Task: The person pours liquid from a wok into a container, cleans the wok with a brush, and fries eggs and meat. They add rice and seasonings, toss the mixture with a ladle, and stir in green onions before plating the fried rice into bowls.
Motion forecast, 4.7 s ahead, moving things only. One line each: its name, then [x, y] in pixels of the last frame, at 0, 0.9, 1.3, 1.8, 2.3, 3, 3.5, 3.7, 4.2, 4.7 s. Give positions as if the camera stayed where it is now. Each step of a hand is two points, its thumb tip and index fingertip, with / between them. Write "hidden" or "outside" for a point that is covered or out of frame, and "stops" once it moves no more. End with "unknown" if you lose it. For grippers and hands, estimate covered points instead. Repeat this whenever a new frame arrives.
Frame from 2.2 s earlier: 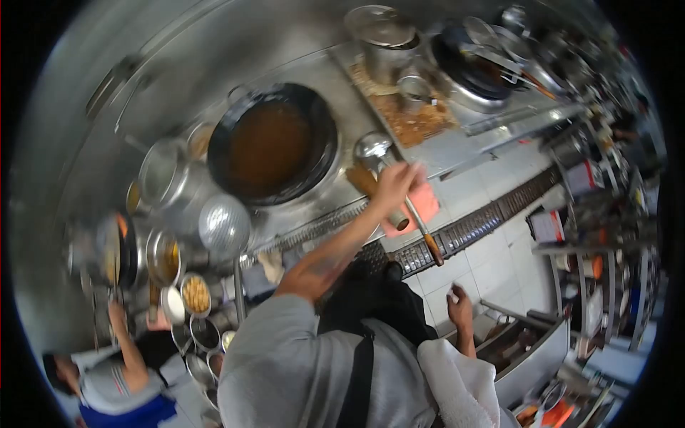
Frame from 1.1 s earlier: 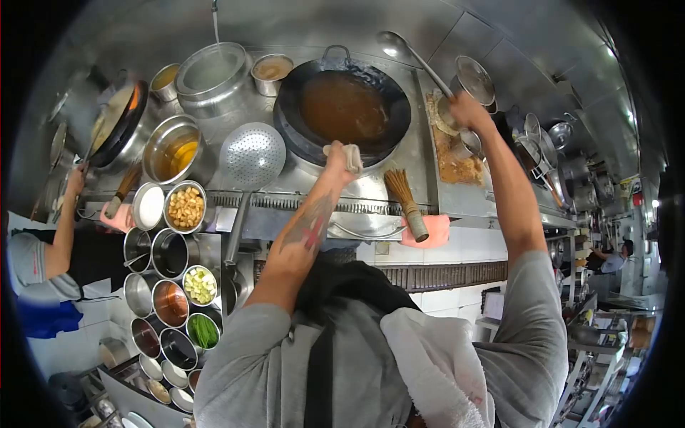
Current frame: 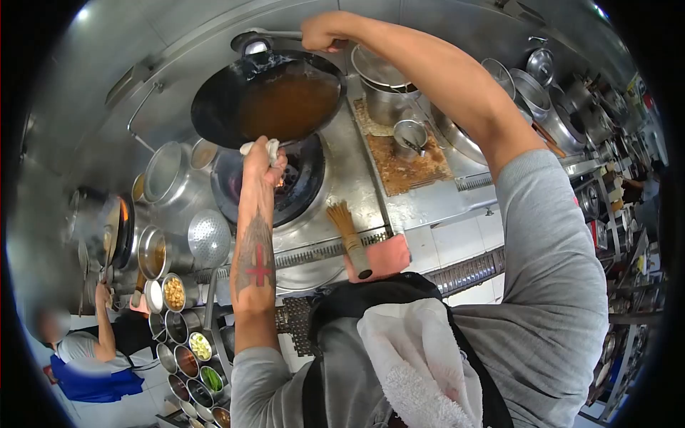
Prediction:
large black wok: [269, 100] [322, 41] [315, 24] outside [287, 17] [224, 187] [223, 186] [223, 186] [248, 180] [256, 168]
steel ladle with wooden handle: [287, 35] [358, 1] outside outside outside [152, 205] [142, 204] [142, 199] [261, 171] [258, 230]
small beige cloth: [264, 149] [327, 60] [319, 35] outside [303, 78] [223, 246] [202, 330] [203, 320] [242, 241] [203, 303]
left hand: [264, 134]/[272, 136] [313, 51]/[320, 58] [306, 25]/[312, 32] outside [317, 72]/[286, 77] [248, 221]/[253, 224] [224, 327]/[227, 314] [226, 317]/[230, 302] [250, 219]/[259, 218] [215, 282]/[229, 278]
right hand: [318, 44]/[325, 50] [386, 24]/[381, 26] [378, 10]/[375, 12] outside outside [181, 214]/[186, 216] [148, 201]/[149, 200] [149, 196]/[151, 197] [280, 182]/[286, 191] [267, 242]/[271, 239]

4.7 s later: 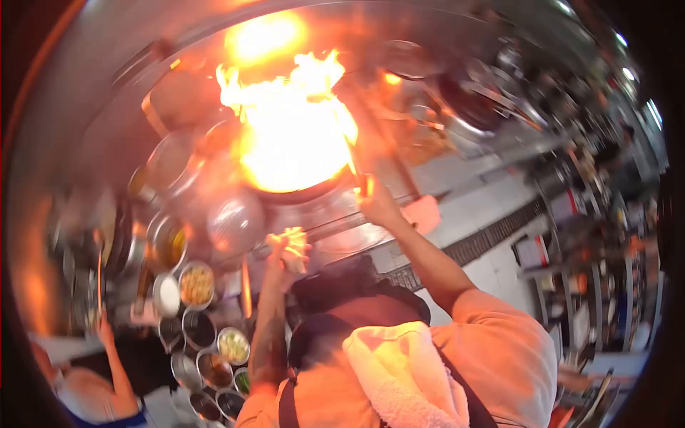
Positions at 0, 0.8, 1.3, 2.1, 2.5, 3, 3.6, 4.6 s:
large black wok: [296, 148] [296, 148] [296, 148] [296, 148] [295, 144] [292, 143] [287, 141] [283, 154]
steel ladle with wooden handle: [352, 163] [166, 162] [180, 145] [298, 97] [391, 139] [408, 200] stops
small beige cloth: [292, 246] [229, 327] [229, 331] [311, 261] [314, 191] [299, 190] [297, 191] [234, 187]
bamboo wok brush: [382, 201] [382, 201] [382, 201] [382, 201] [382, 201] [382, 199] [317, 160] [352, 139]
left hand: [284, 236]/[297, 233] [222, 319]/[226, 309] [222, 326]/[228, 316] [310, 259]/[315, 244] [307, 176]/[319, 178] [301, 180]/[305, 183] [296, 180]/[301, 183] [241, 178]/[241, 186]
right hand: [355, 179]/[356, 178] [160, 155]/[164, 152] [181, 161]/[183, 163] [310, 100]/[317, 103] [415, 194]/[417, 186] [395, 216]/[399, 201] [320, 142]/[318, 141] [369, 154]/[371, 155]

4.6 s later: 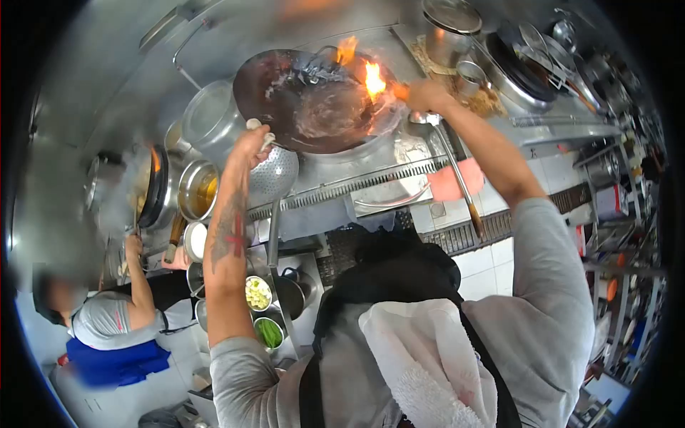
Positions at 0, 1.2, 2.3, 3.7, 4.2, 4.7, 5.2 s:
large black wok: [317, 101] [338, 88] [324, 83] [319, 108] [322, 110] [323, 96] [329, 91]
small beige cloth: [261, 134] [329, 140] [301, 189] [311, 215] stops
bamboo wok brush: [392, 88] hidden [339, 18] [349, 11] [350, 18] [350, 24] [371, 3]
left hand: [269, 125]/[269, 132] [329, 126]/[334, 130] [304, 171]/[308, 175] [373, 137]/[361, 131] [382, 150]/[355, 128] [369, 125]/[359, 122] [364, 123]/[357, 123]
right hand: [406, 103]/[410, 104] outside [334, 19]/[347, 27] [346, 57]/[353, 56] [320, 137]/[321, 139] [345, 49]/[352, 50] [383, 23]/[390, 17]

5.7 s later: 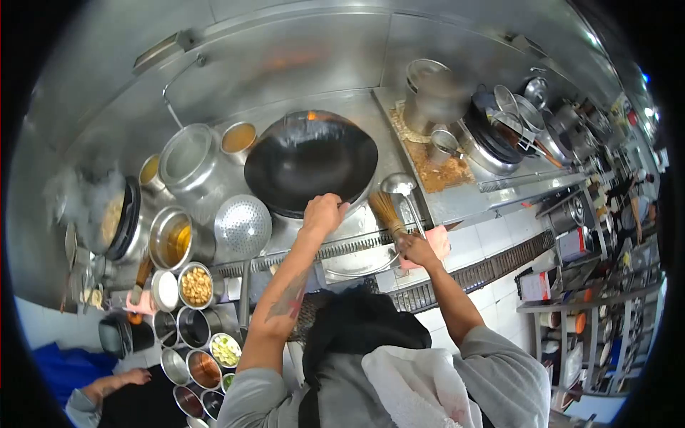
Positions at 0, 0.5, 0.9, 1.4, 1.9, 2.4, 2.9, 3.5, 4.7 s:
steel ladle with wooden handle: [413, 212] [393, 160] [195, 242] [194, 247] [342, 159] [217, 222] [194, 240] [372, 175] outside
left hand: [347, 200]/[337, 200] [346, 204]/[337, 202] [317, 303]/[311, 298] [297, 333]/[290, 331] [337, 300]/[329, 296] [320, 327]/[313, 325] [308, 373]/[303, 373] [332, 318]/[323, 315] outside
right hand: [402, 246]/[405, 232] [407, 235]/[412, 240] [241, 262]/[251, 266] [216, 242]/[215, 250] [375, 184]/[383, 189] [259, 234]/[262, 237] [220, 238]/[225, 242] [402, 199]/[393, 190] outside

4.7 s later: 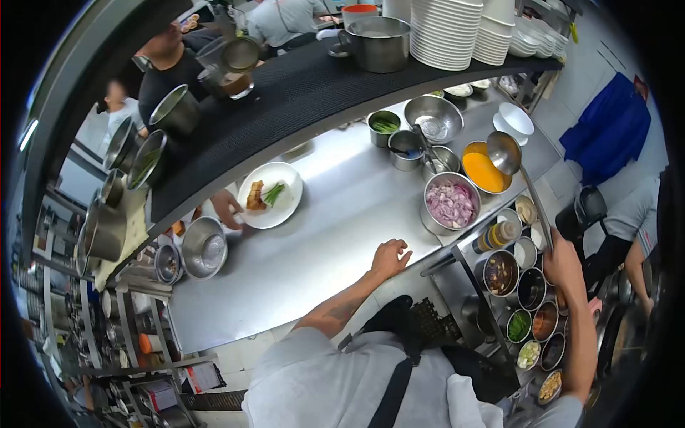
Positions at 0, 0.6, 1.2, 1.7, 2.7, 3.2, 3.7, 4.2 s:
steel ladle with wooden handle: [532, 198] [523, 204] [523, 212] [515, 208] [573, 214] outside outside outside
small steel bowl for diced meat: hidden hidden hidden [339, 158] [500, 142] [595, 342] outside outside
left hand: [410, 251]/[405, 247] [418, 258]/[412, 250] [389, 220]/[387, 222] [357, 198]/[366, 205] [489, 143]/[486, 151] [583, 325]/[584, 325] outside outside
right hand: [551, 250]/[555, 226] [536, 226]/[533, 228] [541, 230]/[533, 233] [541, 229]/[530, 231] [592, 245]/[576, 243] unknown

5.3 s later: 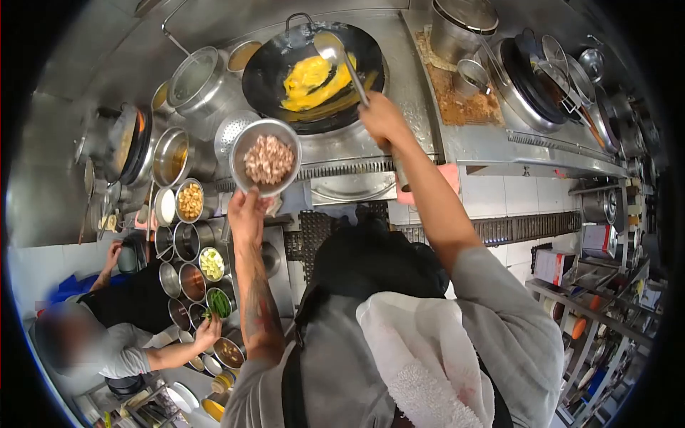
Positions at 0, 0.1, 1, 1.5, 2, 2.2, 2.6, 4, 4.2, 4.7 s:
steel ladle with wooden handle: [353, 77] [333, 78] [331, 101] [348, 99] [353, 77] [340, 99] [379, 61] hidden hidden hidden
small steel bowl for diced meat: [265, 157] [265, 149] [235, 128] [236, 131] [247, 103] [262, 77] [247, 44] outside stops
steel bowl of white rice: hidden hidden hidden hidden hidden hidden hidden [366, 424] [333, 409] [247, 420]
left hand: [253, 186]/[258, 184] [253, 178]/[257, 176] [224, 152]/[227, 155] [225, 155]/[229, 156] [231, 112]/[232, 119] [258, 75]/[253, 80] [257, 44]/[254, 45] [374, 418]/[370, 416] [352, 408]/[350, 405] outside/[262, 426]
right hand: [364, 108]/[362, 97] [351, 101]/[349, 89] [362, 123]/[361, 130] [358, 129]/[366, 139] [367, 114]/[375, 115] [373, 136]/[376, 141] [407, 119]/[414, 116] [200, 257]/[189, 247] [203, 351]/[195, 345] [198, 361]/[191, 356]

